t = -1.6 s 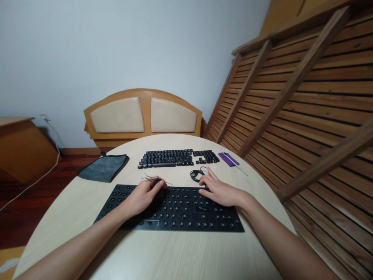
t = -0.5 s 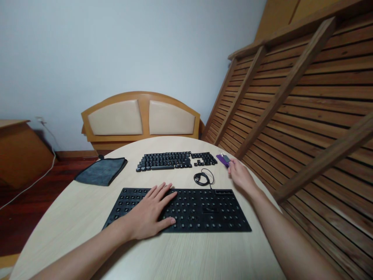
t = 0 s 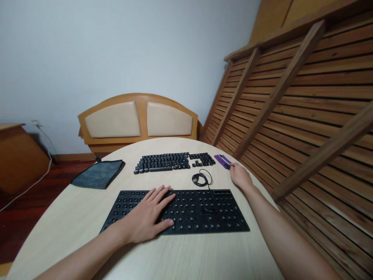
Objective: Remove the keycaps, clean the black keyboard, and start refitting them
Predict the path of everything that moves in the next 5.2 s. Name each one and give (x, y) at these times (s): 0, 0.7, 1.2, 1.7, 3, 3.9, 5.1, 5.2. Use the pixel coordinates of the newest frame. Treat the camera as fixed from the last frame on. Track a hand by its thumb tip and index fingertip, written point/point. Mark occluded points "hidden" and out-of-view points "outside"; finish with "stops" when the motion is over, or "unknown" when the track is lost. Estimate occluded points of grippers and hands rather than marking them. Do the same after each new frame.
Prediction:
dark gray cleaning cloth: (99, 174) (99, 174) (98, 170) hidden (167, 221) (163, 219) (140, 217) (141, 218)
right hand: (232, 166)/(230, 165) (227, 169)/(229, 165) (223, 166)/(224, 162) (180, 243)/(167, 203) (175, 198)/(173, 177) (172, 225)/(164, 209) (137, 209)/(130, 205) (138, 208)/(132, 204)

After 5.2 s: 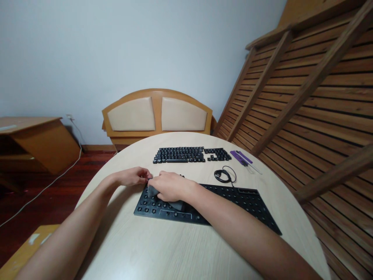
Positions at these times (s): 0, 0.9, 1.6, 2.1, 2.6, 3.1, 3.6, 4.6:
dark gray cleaning cloth: (167, 198) (165, 198) (175, 192) (201, 192) (188, 195) (220, 198) (211, 198) (232, 200)
right hand: (160, 192)/(154, 189) (158, 189)/(152, 187) (162, 184)/(160, 180) (188, 185)/(185, 183) (176, 187)/(172, 185) (207, 189)/(204, 188) (201, 190)/(194, 190) (225, 193)/(213, 188)

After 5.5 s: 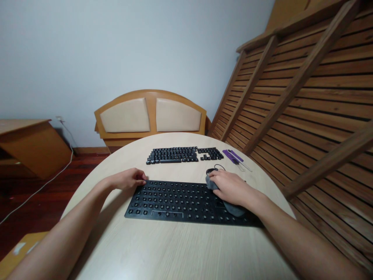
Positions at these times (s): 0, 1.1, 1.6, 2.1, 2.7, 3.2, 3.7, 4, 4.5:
dark gray cleaning cloth: (226, 201) (194, 219) (158, 210) (144, 230) (141, 212) (119, 234) (145, 240) (156, 239) (157, 226)
left hand: (149, 184)/(146, 184) (147, 184)/(146, 185) (144, 181)/(146, 185) (145, 181)/(145, 185) (145, 182)/(145, 186) (144, 182)/(145, 186) (141, 183)/(145, 185) stops
right hand: (217, 188)/(211, 186) (183, 209)/(178, 204) (148, 197)/(146, 189) (134, 215)/(137, 210) (121, 222)/(123, 216) (117, 242)/(121, 235) (141, 247)/(144, 237) (151, 244)/(154, 234) (147, 219)/(145, 213)

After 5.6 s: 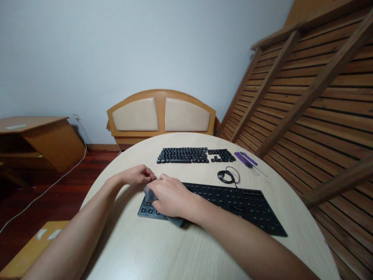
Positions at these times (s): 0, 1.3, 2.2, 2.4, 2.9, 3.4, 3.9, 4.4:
dark gray cleaning cloth: (163, 209) (175, 201) (184, 195) (196, 196) (228, 199) (236, 198) (232, 193) (250, 196)
left hand: (152, 181)/(154, 185) (157, 184)/(159, 185) (157, 184)/(160, 185) (157, 185)/(160, 185) (157, 184)/(159, 185) (154, 183)/(156, 184) (164, 183)/(166, 178) (167, 187)/(171, 184)
right hand: (154, 200)/(152, 197) (173, 197)/(163, 194) (185, 194)/(172, 189) (198, 195)/(184, 189) (230, 198)/(214, 192) (233, 195)/(219, 192) (230, 192)/(215, 188) (243, 191)/(228, 188)

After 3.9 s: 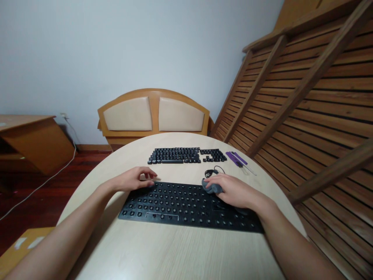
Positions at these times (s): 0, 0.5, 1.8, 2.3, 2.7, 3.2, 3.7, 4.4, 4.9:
dark gray cleaning cloth: (221, 193) (239, 195) (254, 199) (260, 200) (248, 201) (234, 202) (249, 203) (238, 207) (271, 210)
left hand: (154, 184)/(157, 179) (157, 188)/(161, 185) (153, 189)/(154, 184) stops
right hand: (219, 191)/(205, 188) (233, 190)/(218, 187) (240, 191)/(231, 191) (244, 190)/(237, 190) unknown

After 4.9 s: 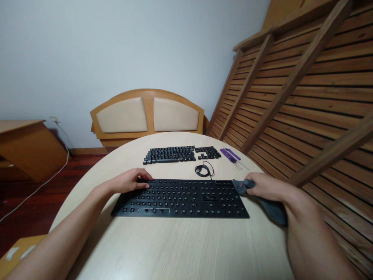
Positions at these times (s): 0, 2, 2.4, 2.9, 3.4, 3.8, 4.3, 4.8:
dark gray cleaning cloth: (262, 201) hidden (221, 193) (193, 188) (181, 189) (181, 191) (177, 208) (182, 209)
left hand: (150, 186)/(152, 182) (150, 186)/(152, 182) (153, 185)/(155, 182) (178, 188)/(179, 175) (178, 187)/(173, 167) (176, 189)/(178, 166) (179, 193)/(177, 173) (189, 226)/(187, 192)

